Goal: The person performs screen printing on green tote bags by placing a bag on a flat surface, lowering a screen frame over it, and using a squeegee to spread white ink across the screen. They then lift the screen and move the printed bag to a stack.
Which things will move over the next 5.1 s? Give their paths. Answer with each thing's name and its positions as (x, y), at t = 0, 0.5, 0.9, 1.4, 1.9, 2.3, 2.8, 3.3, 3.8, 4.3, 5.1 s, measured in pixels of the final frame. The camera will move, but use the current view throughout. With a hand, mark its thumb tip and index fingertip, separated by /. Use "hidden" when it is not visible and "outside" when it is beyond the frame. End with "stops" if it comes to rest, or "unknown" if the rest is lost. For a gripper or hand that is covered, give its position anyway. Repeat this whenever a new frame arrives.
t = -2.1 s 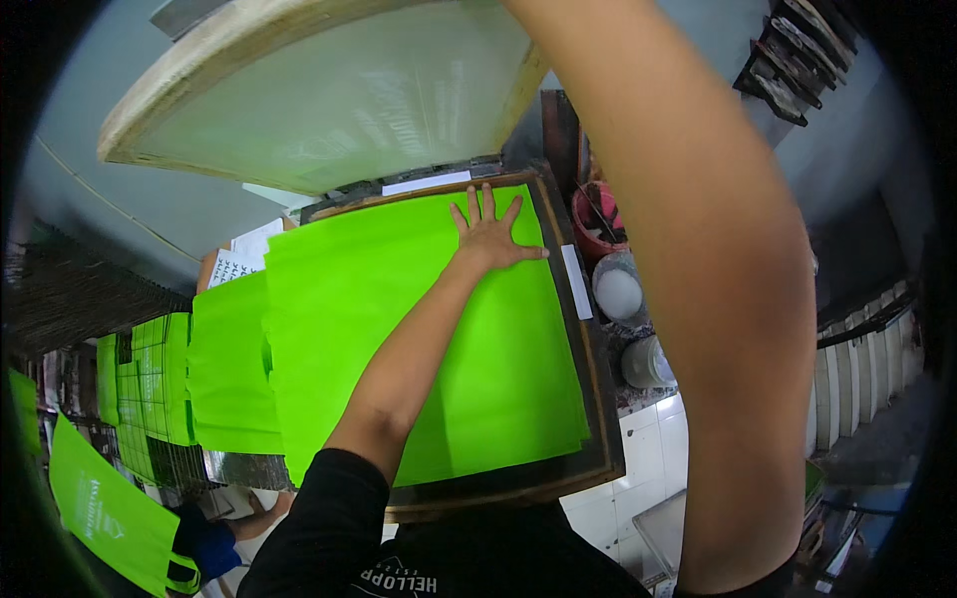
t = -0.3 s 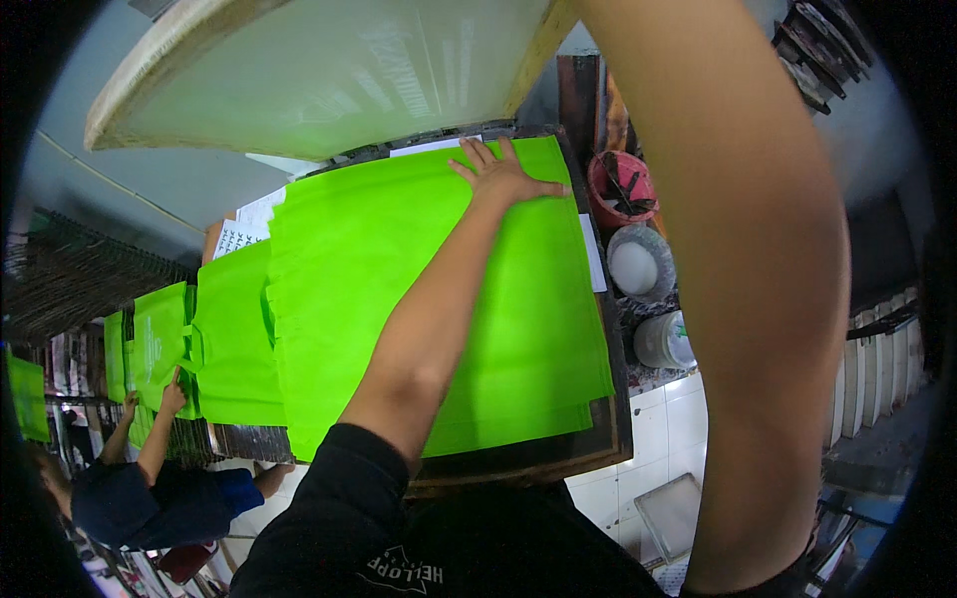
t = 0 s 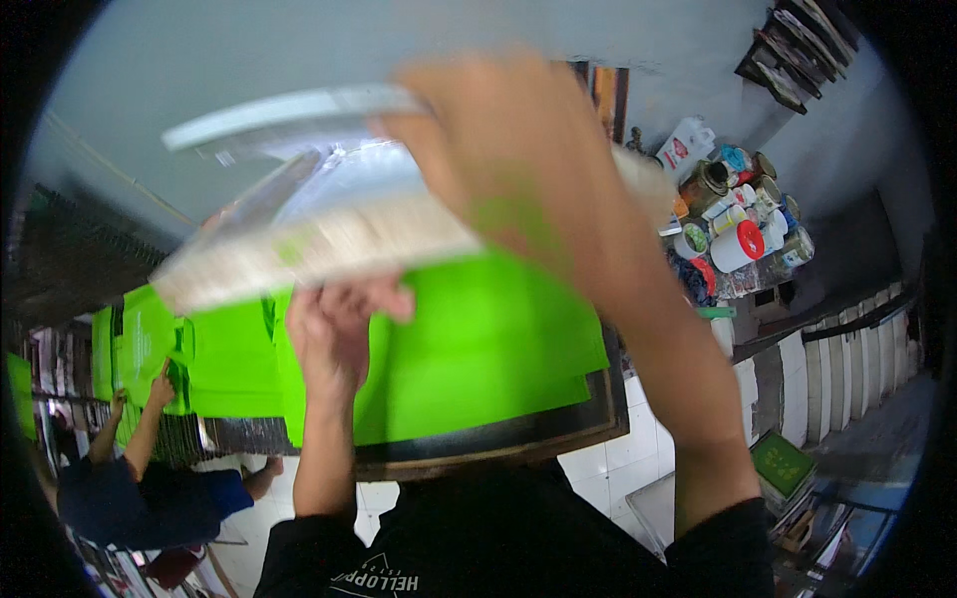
wooden screen printing frame: (404, 202) (430, 265) (431, 257) (437, 260) (437, 260) (437, 260) (437, 260) (421, 254) (390, 73) (415, 43) (388, 49)
metal squeegee: (321, 117) (431, 318) (427, 317) (415, 134) (421, 162) (420, 224) (436, 355) (418, 362) outside hidden hidden
green tote bag: (441, 321) (441, 321) (441, 321) (441, 321) (441, 321) (441, 321) (441, 321) (441, 321) (427, 258) (359, 272) (117, 370)
green tote bag: hidden hidden hidden hidden hidden hidden hidden hidden hidden (526, 293) (446, 275)
left hand: (351, 294)/(374, 254) (430, 405)/(444, 402) (429, 415)/(443, 404) (411, 408)/(439, 407) (392, 173)/(385, 163) (389, 234)/(382, 221) (392, 364)/(388, 350) (363, 400)/(257, 348) (297, 283)/(270, 262) (245, 293)/(227, 288) (568, 215)/(537, 157)
right hand: (396, 131)/(432, 116) (455, 333)/(479, 319) (450, 318)/(464, 307) (435, 146)/(450, 128) (428, 181)/(468, 162) (430, 237)/(473, 219) (447, 363)/(485, 342) (481, 359)/(477, 343) outside outside outside

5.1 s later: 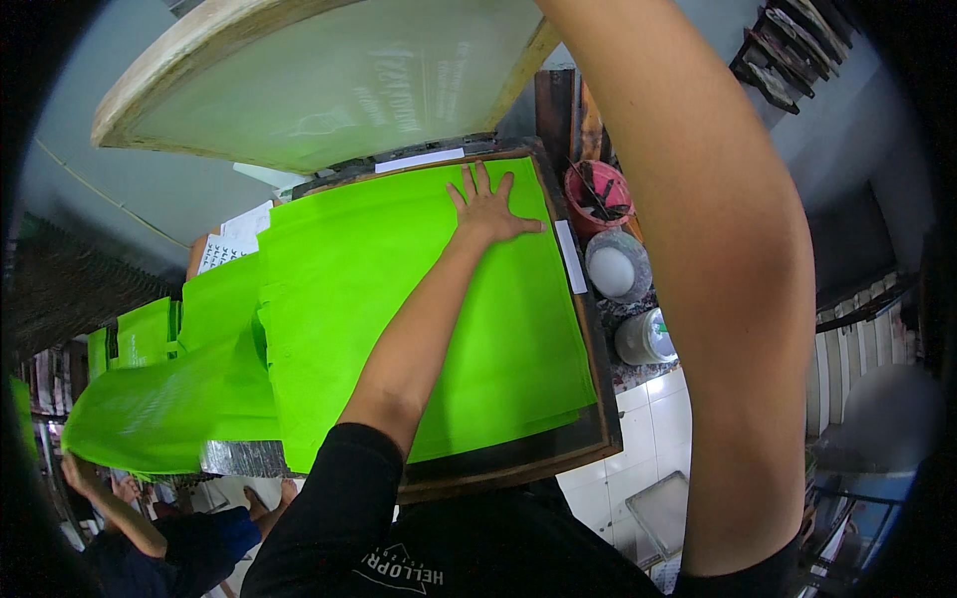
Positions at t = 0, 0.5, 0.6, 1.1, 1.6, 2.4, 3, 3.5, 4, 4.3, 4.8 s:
wooden screen printing frame: (336, 82) (337, 86) (336, 85) (329, 86) (402, 288) (404, 291) (414, 289) (414, 289) (414, 289) (414, 289) (379, 255)
metal squeegee: hidden hidden hidden hidden (373, 345) (397, 328) (388, 164) (384, 222) (401, 349) (424, 396) (332, 262)
green tote bag: (419, 306) (422, 300) (422, 301) (419, 298) (269, 326) stops
left hand: (541, 230)/(506, 172) (540, 224)/(485, 159) (542, 222)/(484, 159) (538, 213)/(479, 153) (385, 424)/(405, 420) (423, 445)/(435, 432) (392, 404)/(409, 397) (354, 233)/(347, 225) (364, 363)/(358, 349) (380, 433)/(353, 396) (231, 382)/(164, 325)
right hand: outside outside outside outside (423, 358)/(436, 346) (426, 331)/(435, 321) (396, 175)/(423, 151) (397, 234)/(436, 215) (415, 360)/(458, 341) (454, 403)/(461, 389) (424, 285)/(426, 261)

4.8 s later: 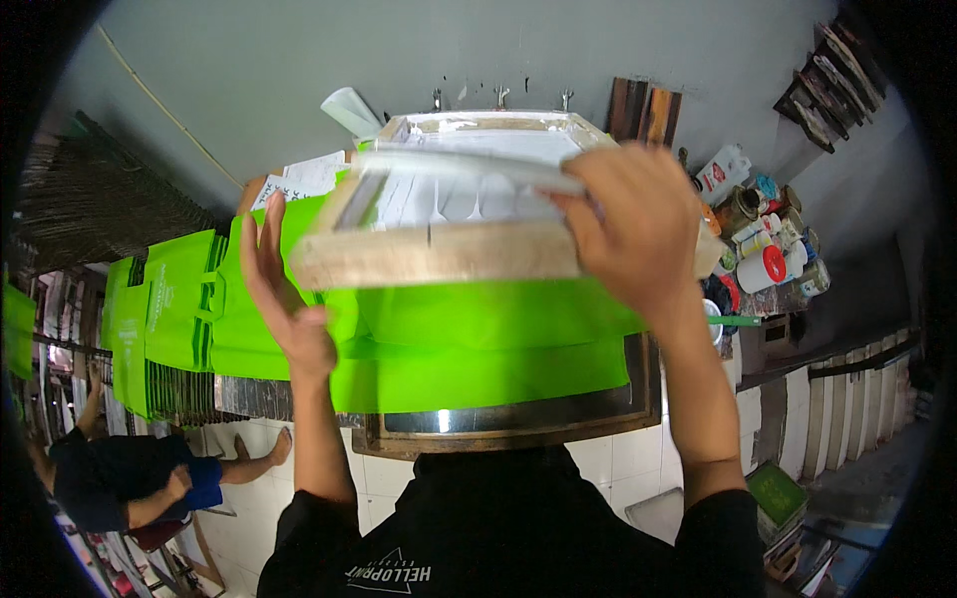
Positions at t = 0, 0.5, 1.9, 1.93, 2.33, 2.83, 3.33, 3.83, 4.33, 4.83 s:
wooden screen printing frame: (486, 194) (479, 53) (464, 42) (463, 42) (476, 46) (499, 116) (488, 242) stops
metal squeegee: (486, 167) hidden hidden hidden hidden (464, 16) (487, 295) (480, 272) (474, 126) (472, 157)
green tote bag: (464, 311) (482, 247) (107, 367) stops
green tote bag: hidden hidden (470, 272) (469, 272) (475, 268) (354, 272) stops
left hand: (327, 274)/(253, 212) (355, 282)/(332, 273) (603, 210)/(560, 148) (602, 210)/(559, 149) (606, 203)/(558, 142) (517, 198)/(521, 182) (479, 378)/(489, 377) (475, 387)/(490, 382) (465, 375)/(495, 371) (445, 162)/(439, 150)
right hand: (564, 201)/(572, 180) outside outside outside outside (527, 52)/(542, 52) (520, 311)/(530, 302) (507, 276)/(513, 267) (491, 134)/(507, 121) (481, 173)/(514, 160)

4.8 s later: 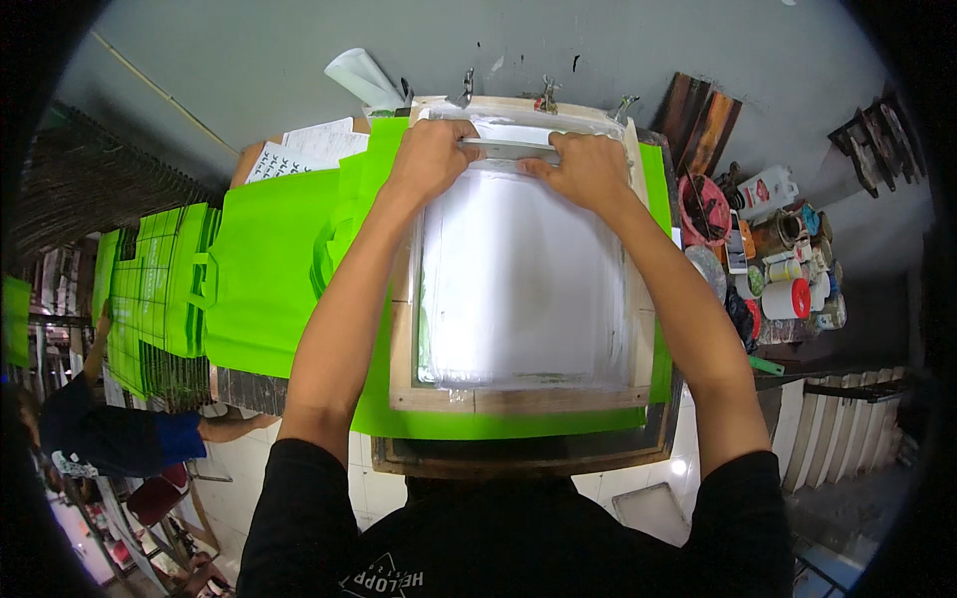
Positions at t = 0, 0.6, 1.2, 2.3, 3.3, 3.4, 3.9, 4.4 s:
wooden screen printing frame: (523, 262) (523, 262) (529, 263) (535, 27) (554, 9) (557, 8) stops
metal squeegee: (513, 148) (511, 300) (513, 375) hidden hidden hidden hidden hidden
green tote bag: (362, 187) (362, 187) (362, 187) (392, 264) (159, 282) stops
green tote bag: hidden hidden hidden (628, 339) (535, 294) (534, 290) (523, 287) (536, 269)
left hand: (479, 153)/(473, 135) (472, 308)/(465, 292) (446, 404)/(391, 348) (259, 265)/(244, 265) (598, 180)/(608, 155) (599, 177)/(612, 153) (610, 172)/(622, 154) (650, 158)/(648, 143)
right hand: (522, 169)/(559, 156) (528, 313)/(566, 299) (561, 384)/(563, 373) unknown

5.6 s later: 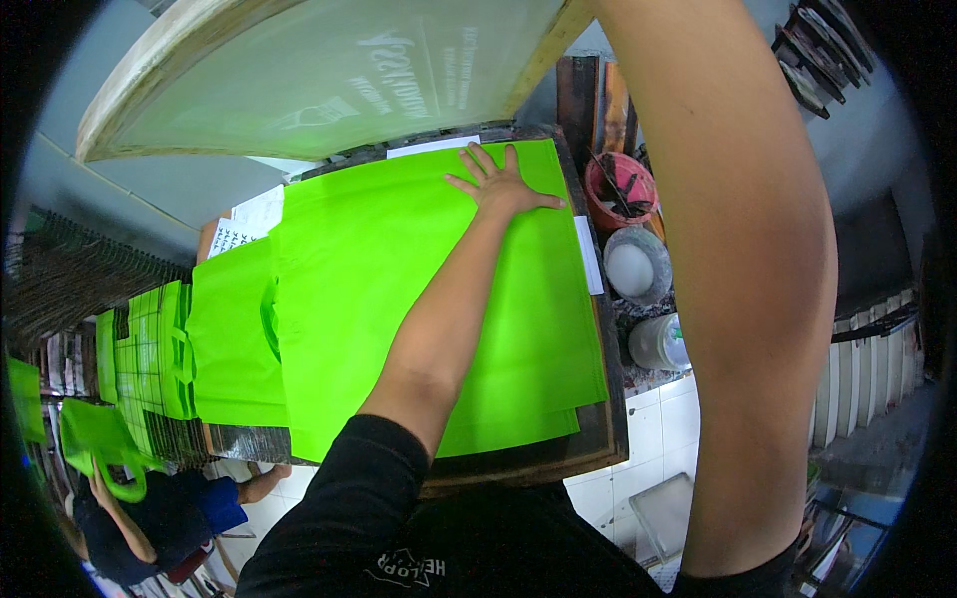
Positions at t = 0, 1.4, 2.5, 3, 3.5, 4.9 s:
wooden screen printing frame: (336, 78) (412, 288) (415, 288) (415, 288) (415, 288) (367, 70)
metal squeegee: hidden (417, 385) (390, 189) (401, 297) (432, 398) hidden
green tote bag: (434, 292) (247, 292) (247, 292) (247, 292) (247, 292) (327, 308)
left hand: (560, 207)/(504, 145) (419, 443)/(434, 427) (356, 204)/(351, 187) (364, 309)/(358, 298) (389, 433)/(363, 391) (214, 332)/(190, 334)
right hand: outside (454, 391)/(456, 378) (402, 205)/(442, 181) (417, 310)/(460, 291) (463, 406)/(470, 393) outside

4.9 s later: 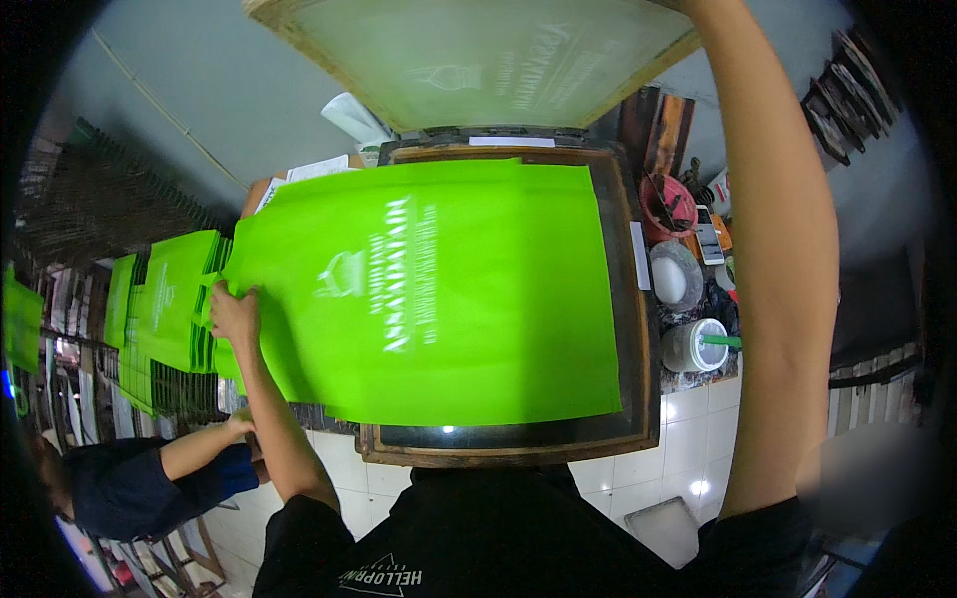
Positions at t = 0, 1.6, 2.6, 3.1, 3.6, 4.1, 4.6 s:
wooden screen printing frame: (478, 60) hidden (484, 263) stops
metal squeegee: hidden hidden (492, 313) (480, 309) (469, 137) (475, 165) (476, 256)
green tote bag: (374, 281) (132, 342) stops
green tote bag: (568, 306) (489, 273) (363, 281) stops
left hand: (259, 283)/(232, 281) (613, 214)/(563, 150) (481, 391)/(481, 406) (479, 404)/(479, 414) (456, 407)/(486, 405) (444, 176)/(438, 162) (439, 264)/(435, 254)

